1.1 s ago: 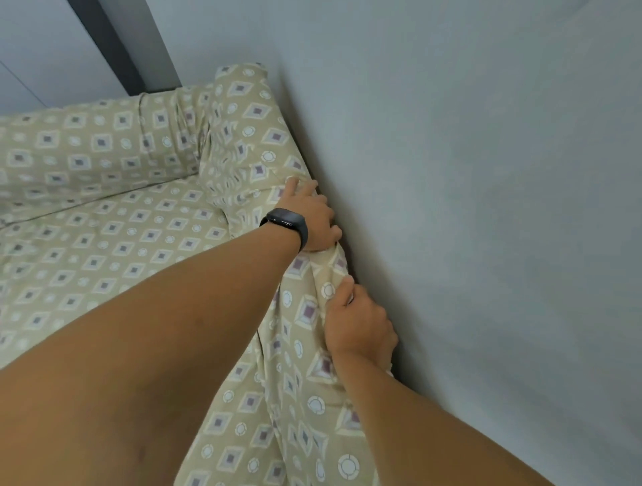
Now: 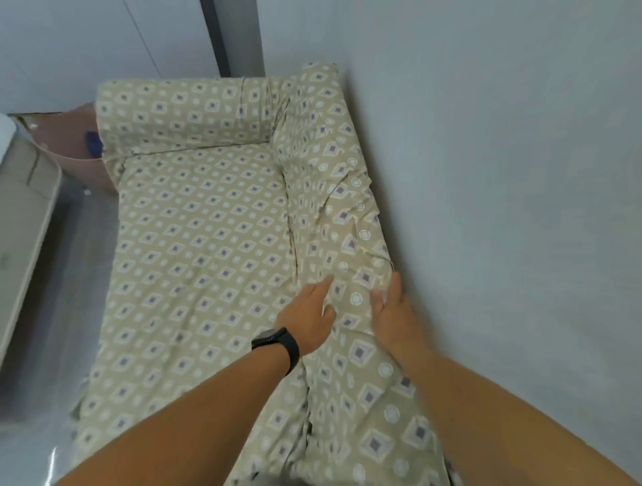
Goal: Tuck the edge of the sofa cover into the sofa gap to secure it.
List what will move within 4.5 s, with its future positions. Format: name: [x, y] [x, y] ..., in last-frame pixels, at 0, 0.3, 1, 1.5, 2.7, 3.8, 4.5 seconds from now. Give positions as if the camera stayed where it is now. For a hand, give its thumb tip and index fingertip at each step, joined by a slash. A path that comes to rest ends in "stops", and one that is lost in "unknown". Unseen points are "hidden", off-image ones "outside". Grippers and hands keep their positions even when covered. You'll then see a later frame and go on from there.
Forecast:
left hand: [331, 301]/[330, 272] [326, 482]/[330, 446] outside outside outside outside [148, 77]/[160, 88]
right hand: [377, 289]/[398, 274] [354, 408]/[363, 359] outside outside outside outside [155, 77]/[166, 86]

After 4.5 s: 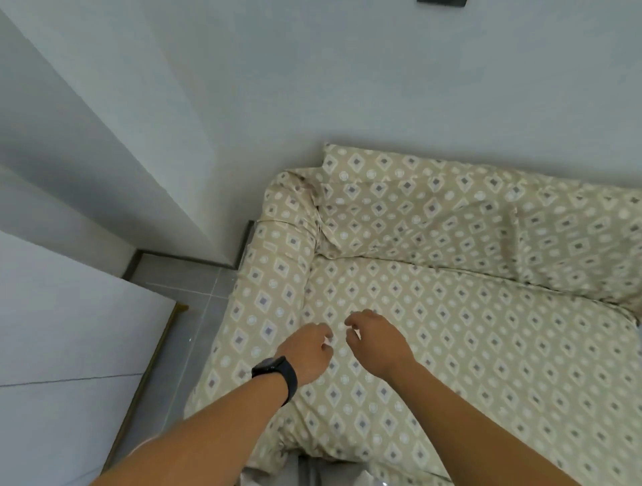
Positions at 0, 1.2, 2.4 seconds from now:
beige diamond-patterned sofa cover: [431, 301] [394, 251] [430, 237]
left hand: [327, 344]/[332, 335] [344, 255]/[343, 257] [367, 135]/[357, 120]
right hand: [349, 329]/[345, 323] [347, 254]/[348, 251] [383, 152]/[388, 141]

